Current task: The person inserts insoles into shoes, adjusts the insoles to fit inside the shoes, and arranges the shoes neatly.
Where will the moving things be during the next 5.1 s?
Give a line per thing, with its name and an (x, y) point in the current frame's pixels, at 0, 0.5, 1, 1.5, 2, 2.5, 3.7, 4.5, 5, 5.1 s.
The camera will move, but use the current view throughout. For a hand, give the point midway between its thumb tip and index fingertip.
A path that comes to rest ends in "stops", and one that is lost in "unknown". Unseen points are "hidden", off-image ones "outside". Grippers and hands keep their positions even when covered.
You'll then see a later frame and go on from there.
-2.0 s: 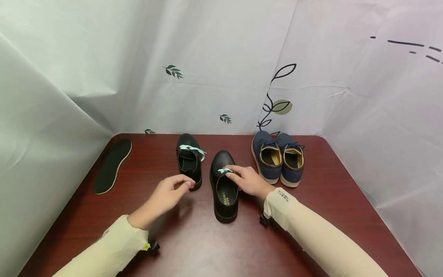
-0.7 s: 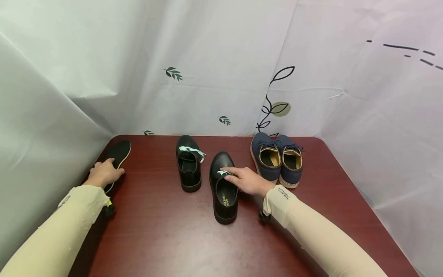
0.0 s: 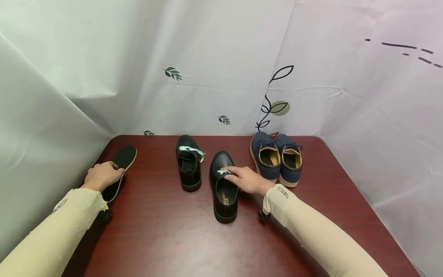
black insole: (118, 172) (121, 172) (122, 175) (123, 182) (126, 185) (136, 187) (195, 216) (223, 214) (230, 205) (231, 203)
left hand: (111, 170) (118, 169) (118, 169) (119, 174) (121, 180) (130, 180) (194, 205) (217, 201) (222, 194) (223, 193)

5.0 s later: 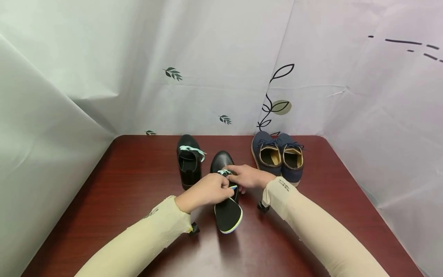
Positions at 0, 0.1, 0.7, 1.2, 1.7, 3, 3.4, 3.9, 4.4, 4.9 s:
black insole: (226, 205) (228, 203) (228, 211) (226, 205) (226, 201) (224, 207) (222, 208) (220, 201) (225, 195) (226, 193)
left hand: (220, 194) (221, 192) (229, 191) (226, 198) (220, 194) (227, 196) (225, 204) (218, 197) stops

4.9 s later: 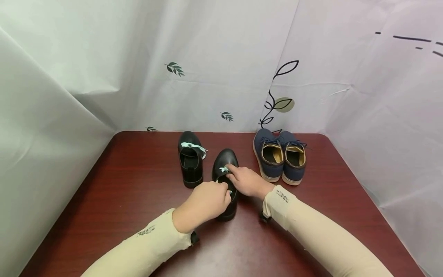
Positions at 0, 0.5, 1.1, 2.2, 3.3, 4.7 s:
left hand: (222, 197) (226, 191) (227, 194) (222, 192) (226, 201) (208, 176)
right hand: (221, 173) (222, 173) (221, 174) (223, 171) (222, 175) (217, 218)

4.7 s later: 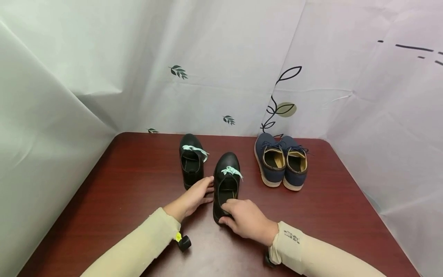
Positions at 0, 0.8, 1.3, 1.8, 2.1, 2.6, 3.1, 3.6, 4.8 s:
black insole: (226, 197) (218, 192) (187, 173) (169, 168) (168, 172) (170, 169) (170, 167) (171, 170) hidden
black leather shoe with mint laces: (227, 187) (216, 170) (181, 149) (162, 150) (164, 155) (168, 162) stops
left hand: (210, 180) (195, 170) (156, 155) (143, 156) (148, 162) (153, 166) (155, 166) (155, 164) (181, 153)
right hand: (219, 222) (210, 220) (183, 199) (166, 192) (162, 194) (164, 190) (162, 185) (187, 180) (278, 147)

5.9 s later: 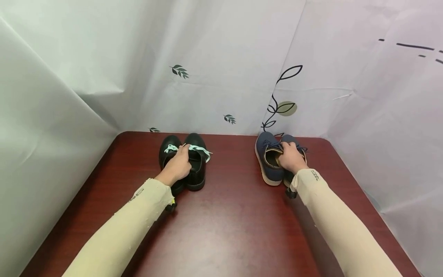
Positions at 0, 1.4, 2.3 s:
black leather shoe with mint laces: (171, 163) (179, 163) (189, 163)
black leather shoe with mint laces: (196, 162) (205, 161) (212, 161)
navy sneaker with tan lining: (269, 158) (254, 161) (235, 162)
navy sneaker with tan lining: (293, 161) (278, 164) (258, 164)
left hand: (183, 153) (193, 153) (203, 152)
right hand: (281, 149) (263, 152) (243, 153)

